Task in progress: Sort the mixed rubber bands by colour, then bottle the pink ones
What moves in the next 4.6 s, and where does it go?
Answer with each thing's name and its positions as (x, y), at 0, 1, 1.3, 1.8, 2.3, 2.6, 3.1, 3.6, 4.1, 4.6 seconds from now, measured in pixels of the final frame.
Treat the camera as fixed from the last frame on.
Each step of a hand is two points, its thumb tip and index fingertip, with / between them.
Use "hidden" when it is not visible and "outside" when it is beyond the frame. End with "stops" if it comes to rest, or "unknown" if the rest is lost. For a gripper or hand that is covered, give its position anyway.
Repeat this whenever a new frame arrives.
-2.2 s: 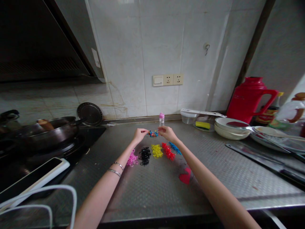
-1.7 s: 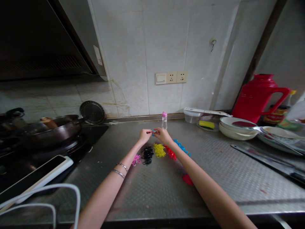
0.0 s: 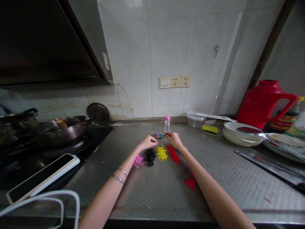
black rubber band: hidden (156, 136) (157, 136) (161, 135) (156, 141) (150, 145) hidden hidden hidden hidden
left hand: (158, 144)/(159, 144) (158, 138)/(158, 138) (156, 138)/(157, 139) (149, 144)/(148, 146) (147, 143)/(147, 145) (146, 143)/(146, 145) (146, 143)/(146, 145) (147, 142)/(147, 144) (155, 139)/(155, 140) (155, 137)/(156, 138)
right hand: (167, 135)/(164, 135) (159, 136)/(156, 135) (160, 135)/(158, 135) (162, 135)/(160, 135) (157, 141)/(156, 141) (151, 145)/(149, 144) (166, 141)/(161, 139) (170, 136)/(166, 134) (179, 134)/(176, 132) (179, 134)/(177, 132)

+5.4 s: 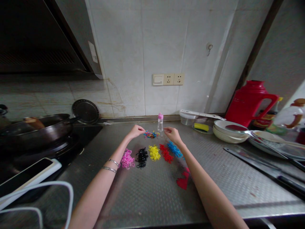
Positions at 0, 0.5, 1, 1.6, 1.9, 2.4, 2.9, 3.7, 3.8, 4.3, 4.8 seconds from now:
red rubber band: (145, 132) (151, 135) (156, 136) (170, 147) hidden hidden hidden hidden hidden hidden hidden
pink rubber band: hidden hidden hidden hidden hidden (146, 140) (130, 151) hidden hidden hidden hidden
pink rubber band: hidden hidden hidden hidden hidden hidden hidden hidden hidden (144, 136) (128, 146)
left hand: (145, 132)/(146, 133) (152, 135)/(152, 136) (156, 137)/(157, 137) (169, 146)/(171, 145) (157, 139)/(158, 139) (138, 125)/(138, 130) (136, 129)/(137, 133) (144, 141)/(144, 141) (145, 140)/(145, 140) (144, 138)/(144, 139) (126, 146)/(126, 146)
right hand: (166, 132)/(163, 130) (152, 138)/(152, 131) (165, 129)/(165, 127) (167, 129)/(166, 126) (166, 131)/(165, 127) (148, 142)/(146, 141) (135, 151)/(128, 150) (168, 136)/(166, 133) stops

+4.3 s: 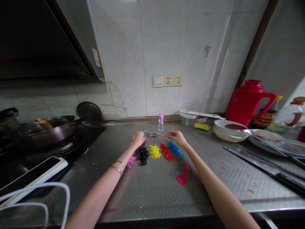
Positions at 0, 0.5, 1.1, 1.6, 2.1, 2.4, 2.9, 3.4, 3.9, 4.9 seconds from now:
pink rubber band: (145, 136) (130, 146) hidden hidden hidden hidden hidden hidden hidden hidden
blue rubber band: hidden hidden hidden hidden hidden hidden (157, 134) (165, 136) (170, 140) hidden
left hand: (145, 138)/(145, 139) (128, 146)/(128, 146) (138, 140)/(138, 142) (140, 139)/(141, 140) (139, 138)/(140, 140) (138, 139)/(139, 141) (137, 139)/(139, 140) (135, 139)/(137, 140) (136, 141)/(138, 141) (146, 135)/(147, 135)
right hand: (169, 137)/(167, 134) (170, 138)/(167, 135) (171, 138)/(168, 136) (169, 138)/(165, 136) (159, 136)/(157, 136) (157, 135)/(156, 136) (158, 134)/(158, 135) (166, 135)/(165, 135) (173, 140)/(171, 139) (175, 138)/(172, 137)

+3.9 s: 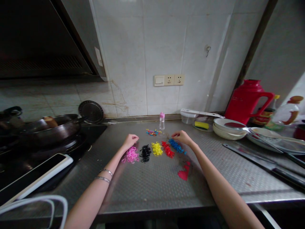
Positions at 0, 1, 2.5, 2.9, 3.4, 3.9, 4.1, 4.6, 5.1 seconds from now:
left hand: (139, 139)/(140, 139) (148, 133)/(149, 134) (140, 129)/(140, 134) (135, 133)/(136, 136) (136, 133)/(137, 137) stops
right hand: (174, 138)/(172, 137) (176, 136)/(173, 135) (176, 136)/(174, 136) (175, 137)/(173, 137) (168, 136)/(167, 136) (159, 135)/(159, 135) (158, 134)/(158, 135) (157, 134)/(158, 135) (160, 133)/(160, 133)

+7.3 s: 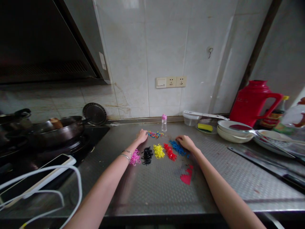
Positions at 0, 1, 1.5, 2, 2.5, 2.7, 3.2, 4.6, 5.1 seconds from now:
pink rubber band: hidden hidden (165, 136) (166, 138) (134, 140) hidden hidden hidden hidden
left hand: (148, 134)/(148, 132) (146, 131)/(147, 132) (165, 136)/(165, 136) (165, 139)/(166, 137) (140, 135)/(140, 133) (136, 135)/(136, 134) (133, 136)/(133, 134) (133, 138)/(135, 137) (133, 138)/(135, 137)
right hand: (179, 139)/(176, 140) (178, 139)/(176, 140) (178, 139)/(176, 139) (178, 139)/(176, 139) (178, 140)/(176, 139) (178, 140)/(176, 140) (176, 138)/(174, 137) (160, 134)/(159, 135) (161, 133)/(158, 132)

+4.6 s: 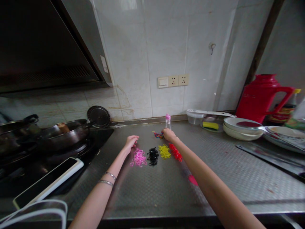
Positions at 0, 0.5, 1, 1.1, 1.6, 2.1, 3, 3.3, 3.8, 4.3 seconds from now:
blue rubber band: (163, 134) (163, 132) (175, 137) (175, 138) hidden hidden hidden hidden hidden hidden
blue rubber band: hidden hidden hidden hidden hidden hidden hidden (157, 135) (159, 136) (180, 142)
left hand: (138, 139)/(139, 138) (138, 139)/(139, 138) (139, 139)/(140, 138) (139, 139)/(141, 138) (143, 141)/(144, 140) (154, 139)/(155, 138) (156, 137)/(158, 138) (156, 136)/(157, 137) (159, 135)/(159, 136) (180, 142)/(179, 141)
right hand: (164, 134)/(163, 135) (166, 133)/(163, 132) (179, 139)/(174, 137) (180, 140)/(175, 138) (183, 139)/(180, 137) stops

